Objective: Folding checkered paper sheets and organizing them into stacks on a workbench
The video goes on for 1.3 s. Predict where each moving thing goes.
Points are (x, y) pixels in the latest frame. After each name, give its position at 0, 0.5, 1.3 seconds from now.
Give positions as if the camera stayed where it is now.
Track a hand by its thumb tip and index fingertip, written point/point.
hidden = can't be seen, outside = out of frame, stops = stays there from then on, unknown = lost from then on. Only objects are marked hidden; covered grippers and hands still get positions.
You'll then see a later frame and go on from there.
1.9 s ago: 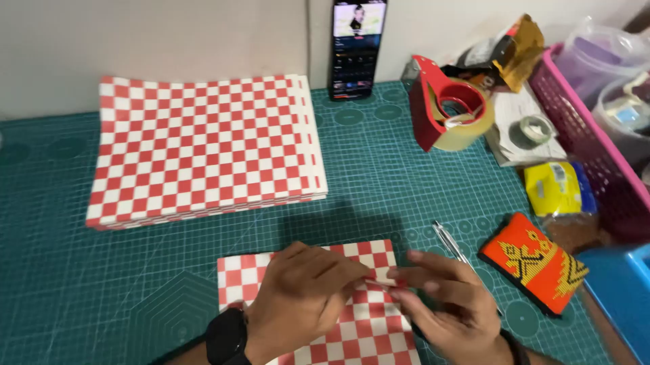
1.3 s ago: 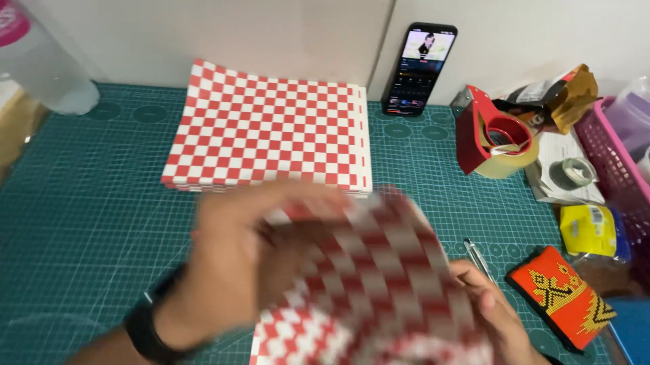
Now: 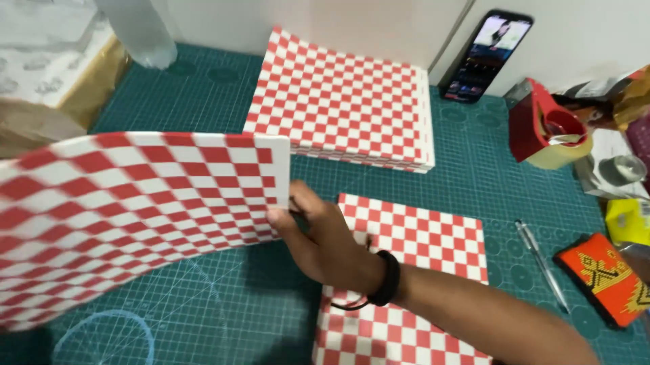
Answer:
bundle of red and white checkered sheets: (137, 213) (125, 191) (117, 225)
right hand: (275, 214)/(264, 194) (261, 207)/(258, 170) (221, 212)/(220, 178)

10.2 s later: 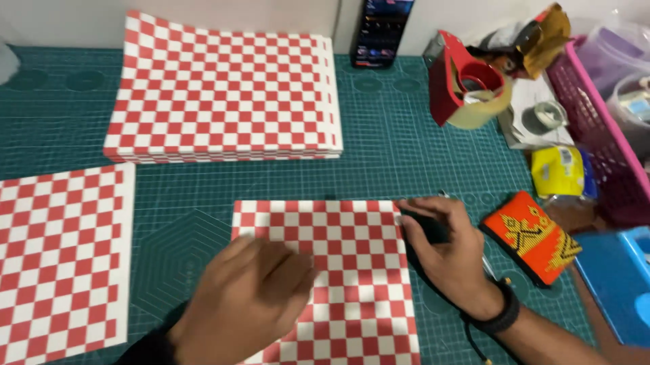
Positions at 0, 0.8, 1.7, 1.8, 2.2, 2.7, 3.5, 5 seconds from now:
stack of red and white checkered sheets: (330, 299) (332, 266) (329, 273) (330, 274) (328, 285) (327, 265) (329, 269) (326, 264)
left hand: (308, 264)/(297, 279) (367, 215)/(368, 202) (366, 216)/(366, 207) (363, 215)/(365, 211) (363, 218)/(366, 198) (365, 213)/(366, 198) (353, 220)/(351, 224) (349, 218)/(358, 225)
right hand: (404, 221)/(419, 205) (396, 229)/(405, 212) (395, 225)/(403, 203) (397, 227)/(399, 212) (399, 221)/(405, 203) (395, 231)/(404, 216) (397, 232)/(413, 217) (398, 225)/(413, 209)

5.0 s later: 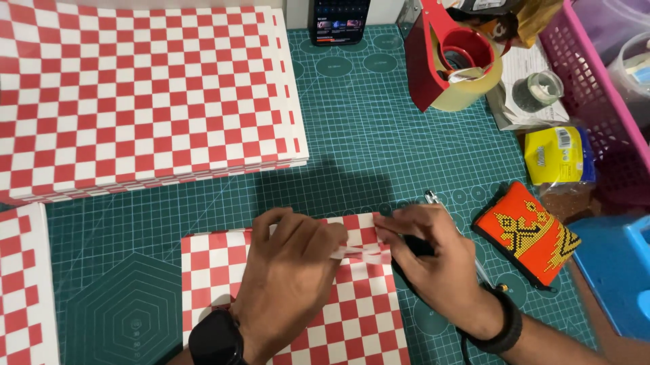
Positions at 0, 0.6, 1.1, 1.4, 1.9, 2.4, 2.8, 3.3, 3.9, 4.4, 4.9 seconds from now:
right hand: (383, 238)/(399, 221) (386, 237)/(402, 219) (391, 239)/(407, 227) (380, 246)/(402, 230) (380, 243)/(397, 229) (378, 242)/(398, 228) (380, 240)/(399, 221) (384, 239)/(401, 221) (390, 234)/(399, 225) (388, 246)/(402, 241) (381, 235)/(390, 230)

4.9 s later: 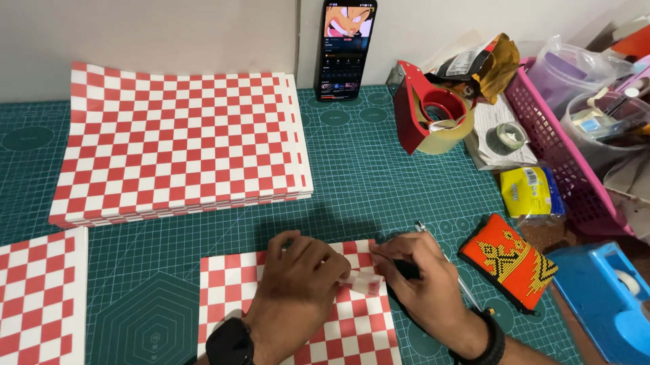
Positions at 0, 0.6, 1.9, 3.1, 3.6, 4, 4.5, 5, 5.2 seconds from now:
left hand: (334, 266)/(340, 277) (332, 266)/(340, 271) (336, 268)/(341, 274) (327, 267)/(344, 275) (329, 267)/(343, 271) (326, 268)/(344, 278) (330, 267)/(343, 273) (321, 272)/(344, 275) (325, 268)/(350, 262)
right hand: (376, 261)/(384, 255) (377, 262)/(386, 253) (378, 271)/(389, 261) (377, 264)/(385, 253) (389, 262)/(394, 257) (375, 262)/(383, 252) (379, 269)/(390, 261) (379, 263)/(385, 253) (376, 263)/(384, 256)

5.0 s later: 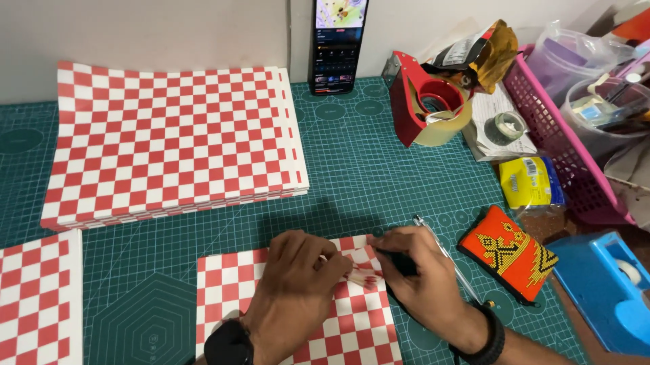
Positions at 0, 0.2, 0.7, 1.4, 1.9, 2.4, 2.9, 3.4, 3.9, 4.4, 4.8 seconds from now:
left hand: (318, 268)/(342, 271) (322, 264)/(346, 257) (330, 263)/(343, 265) (319, 269)/(344, 270) (329, 262)/(345, 261) (321, 263)/(341, 269) (325, 263)/(341, 264) (332, 263)/(343, 265) (327, 265)/(344, 269) stops
right hand: (377, 257)/(383, 248) (374, 257)/(382, 250) (375, 265)/(385, 255) (372, 260)/(381, 254) (386, 256)/(388, 250) (373, 260)/(382, 252) (375, 257)/(381, 247) (382, 269)/(391, 262) (371, 260)/(380, 252) (381, 259)/(388, 250) (375, 266)/(385, 255)

